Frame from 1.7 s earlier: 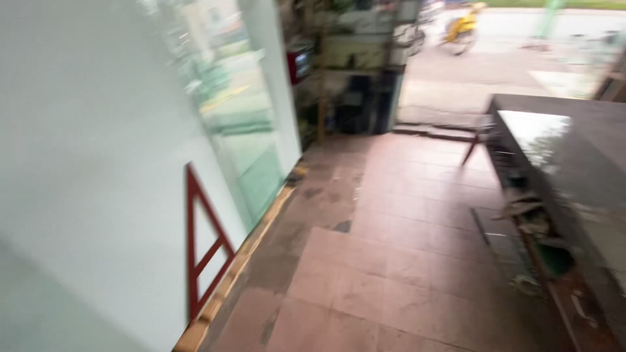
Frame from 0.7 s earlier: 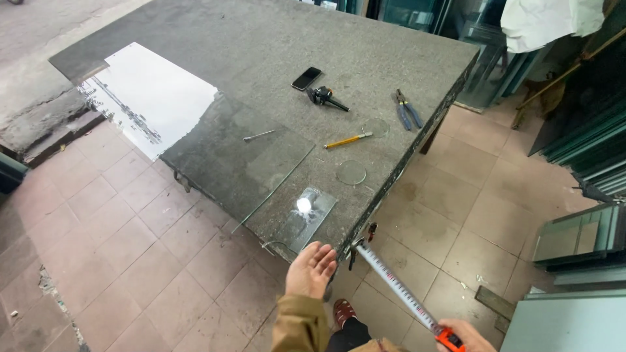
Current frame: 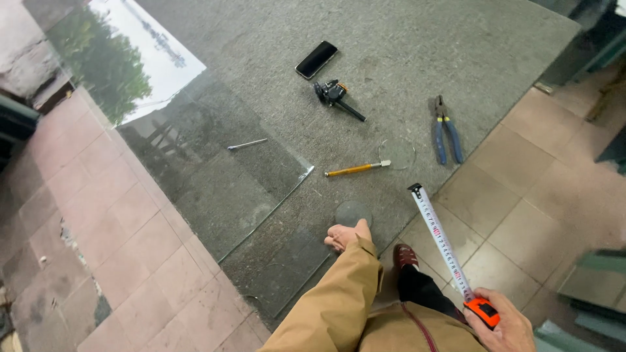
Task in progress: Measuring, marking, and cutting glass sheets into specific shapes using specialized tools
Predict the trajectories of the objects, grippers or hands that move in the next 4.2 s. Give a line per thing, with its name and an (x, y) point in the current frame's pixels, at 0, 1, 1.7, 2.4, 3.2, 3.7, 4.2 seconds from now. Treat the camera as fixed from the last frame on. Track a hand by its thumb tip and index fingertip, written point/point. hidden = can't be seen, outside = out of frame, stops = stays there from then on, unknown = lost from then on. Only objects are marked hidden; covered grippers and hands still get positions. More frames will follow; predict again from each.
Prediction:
orange tape measure: (481, 312) (484, 150) (483, 125) (483, 128) (446, 71) (431, 72) (417, 74)
round clear glass disc: (353, 216) (358, 208) (362, 204) (364, 205) (400, 167) hidden hidden
left hand: (362, 225)/(343, 233) (360, 204)/(354, 205) (352, 204)/(333, 202) (352, 204)/(335, 204) (392, 162)/(384, 158) unknown
right hand: (467, 315)/(474, 292) (474, 156)/(462, 145) (475, 131)/(459, 124) (479, 134)/(463, 126) (442, 80)/(438, 56) unknown

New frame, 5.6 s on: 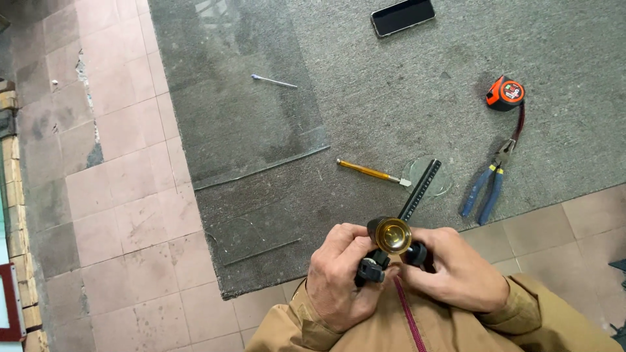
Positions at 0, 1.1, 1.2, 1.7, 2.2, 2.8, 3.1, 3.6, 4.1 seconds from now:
black circle glass cutter with amber oil cup: (393, 240) (380, 237) (382, 236) (390, 239) stops
left hand: (393, 266)/(382, 242) (379, 256)/(377, 250) (380, 259)/(375, 256) (394, 257)/(387, 258) (394, 255)/(388, 253) (389, 258)/(383, 258) (395, 254)/(387, 256) (397, 254)/(385, 261) (395, 253)/(384, 261)
right hand: (397, 266)/(400, 260) (397, 258)/(409, 242) (408, 259)/(412, 227) (405, 252)/(393, 217) (404, 254)/(392, 215) (410, 260)/(416, 230) (409, 255)/(411, 228) (409, 254)/(411, 228) (418, 252)/(422, 234)

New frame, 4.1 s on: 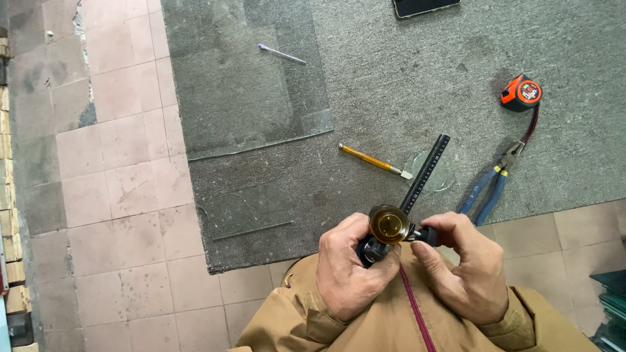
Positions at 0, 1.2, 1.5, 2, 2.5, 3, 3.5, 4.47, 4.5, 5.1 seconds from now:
black circle glass cutter with amber oil cup: (390, 230) (411, 145) (414, 108) (413, 116) stops
yellow pen-style glass cutter: (375, 160) (375, 160) (375, 160) (339, 162) (184, 241) (186, 225) (72, 264) (72, 257) (72, 257) (63, 275)
small rectangular clear glass piece: (246, 208) (246, 208) (246, 208) (246, 208) (246, 208) (237, 217) (242, 211) (230, 215) stops
left hand: (396, 244)/(384, 251) (409, 173)/(387, 155) (344, 226)/(331, 217) (225, 266)/(219, 264) (211, 243)/(208, 239) (214, 213)/(214, 214) (215, 213)/(215, 216) (208, 215)/(208, 221) stops
right hand: (418, 246)/(424, 228) (415, 125)/(425, 144) (414, 88)/(426, 108) (381, 166)/(393, 159) (299, 218)/(297, 224) (269, 212)/(280, 209) (235, 237)/(234, 235) (217, 238)/(221, 238) (217, 238)/(220, 238) (215, 250)/(217, 253)

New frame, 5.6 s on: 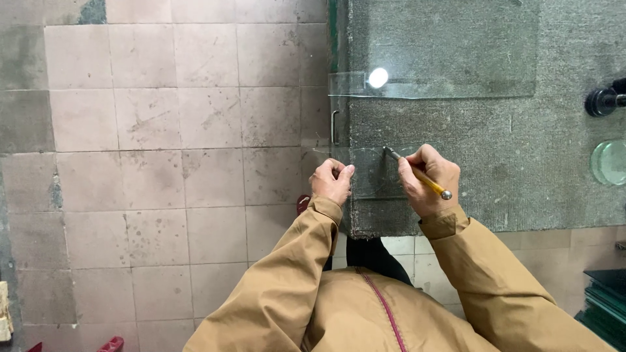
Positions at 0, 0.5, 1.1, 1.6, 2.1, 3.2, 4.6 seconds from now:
yellow pen-style glass cutter: (419, 174) (413, 187) (402, 213) (421, 211) (540, 255) outside outside
round clear glass disc: hidden hidden hidden hidden (479, 215) outside outside
left hand: (349, 167)/(346, 173) (351, 167)/(347, 173) (332, 172)/(330, 178) (320, 172)/(318, 178) (454, 214)/(452, 213) (624, 241)/(615, 241) outside
right hand: (404, 160)/(406, 161) (400, 173)/(405, 177) (403, 214)/(392, 175) (423, 209)/(404, 181) (514, 225)/(502, 236) outside outside

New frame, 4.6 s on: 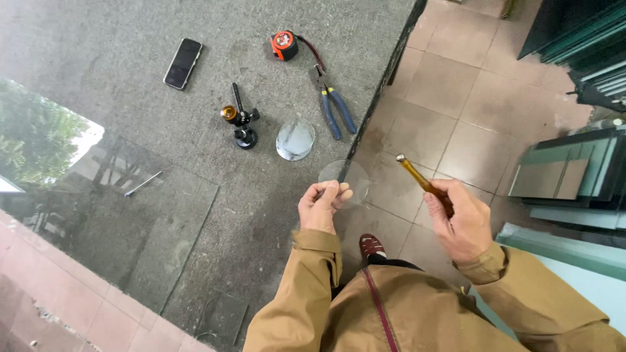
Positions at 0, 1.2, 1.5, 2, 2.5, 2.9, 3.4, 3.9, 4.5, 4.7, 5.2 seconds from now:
yellow pen-style glass cutter: (428, 187) (301, 244) (277, 255) (229, 297) (239, 328) (242, 342) outside outside outside (272, 336) (340, 311)
small rectangular clear glass piece: (223, 319) (223, 319) (223, 319) (217, 326) (223, 327) (222, 329) (224, 328) (222, 330) (217, 335) (199, 340) (266, 281)
round clear glass disc: (344, 184) (306, 144) (298, 136) stops
left hand: (337, 189)/(335, 191) (249, 274)/(250, 281) outside outside (221, 333)/(221, 340) (221, 336)/(223, 346) (225, 334)/(226, 343) (223, 335)/(225, 344) (218, 339)/(220, 349) (206, 346)/outside (270, 296)/(269, 294)

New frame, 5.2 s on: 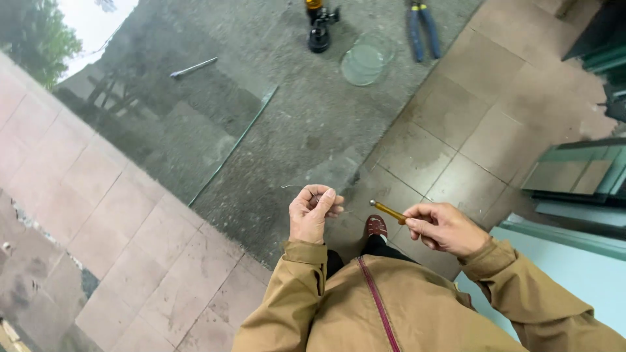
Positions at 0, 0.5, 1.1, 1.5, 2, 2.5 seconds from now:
yellow pen-style glass cutter: (401, 217) (454, 201) (462, 191) (462, 179) (477, 182) (466, 167)
small rectangular clear glass piece: (331, 176) (398, 157) (402, 145) (406, 159) (400, 160) (406, 158)
left hand: (332, 192)/(328, 192) (389, 169)/(384, 171) (394, 162)/(389, 164) (402, 170)/(398, 172) (393, 172)/(392, 174) (394, 172)/(393, 174)
right hand: (407, 222)/(403, 227) (463, 203)/(459, 209) (469, 197)/(463, 204) (472, 187)/(465, 190) (478, 186)/(467, 186) (474, 182)/(464, 175)

